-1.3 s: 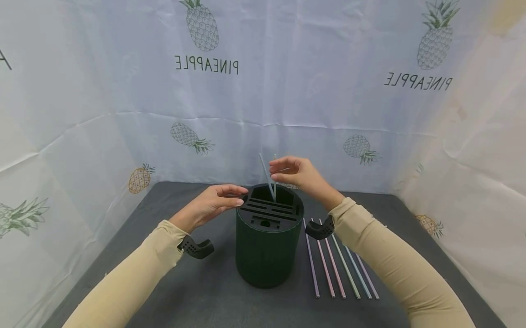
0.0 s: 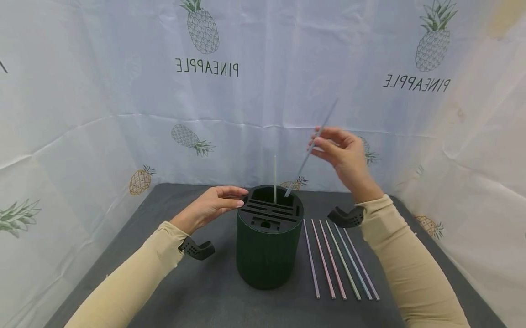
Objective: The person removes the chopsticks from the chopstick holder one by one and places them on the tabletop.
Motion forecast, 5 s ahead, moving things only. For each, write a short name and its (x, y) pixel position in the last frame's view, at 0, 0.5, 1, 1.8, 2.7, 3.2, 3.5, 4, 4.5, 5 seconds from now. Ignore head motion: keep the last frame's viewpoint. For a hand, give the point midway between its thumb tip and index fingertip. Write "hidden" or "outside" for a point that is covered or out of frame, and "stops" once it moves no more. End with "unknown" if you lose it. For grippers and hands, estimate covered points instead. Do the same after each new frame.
light blue chopstick: (312, 147) (375, 183) (379, 241) (367, 254) stops
pale green chopstick: (275, 185) (275, 185) (275, 185) (275, 185) (275, 185) (275, 185) (275, 185) (276, 184) (293, 167) (366, 160)
right hand: (317, 139) (390, 161) (378, 222) (361, 241) (342, 187) (291, 161) (279, 167) (273, 178) (311, 133) (379, 130)

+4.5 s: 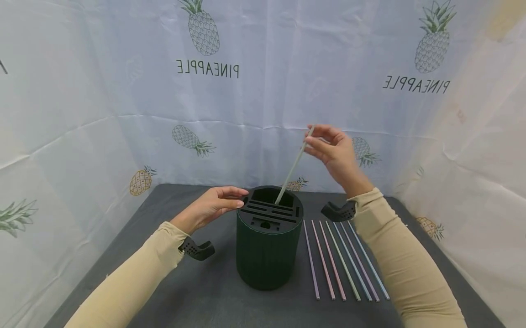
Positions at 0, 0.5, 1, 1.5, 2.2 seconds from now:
pale green chopstick: (293, 169) (366, 162) (385, 231) (382, 253) (373, 255)
right hand: (311, 134) (378, 131) (383, 201) (374, 228) (365, 236)

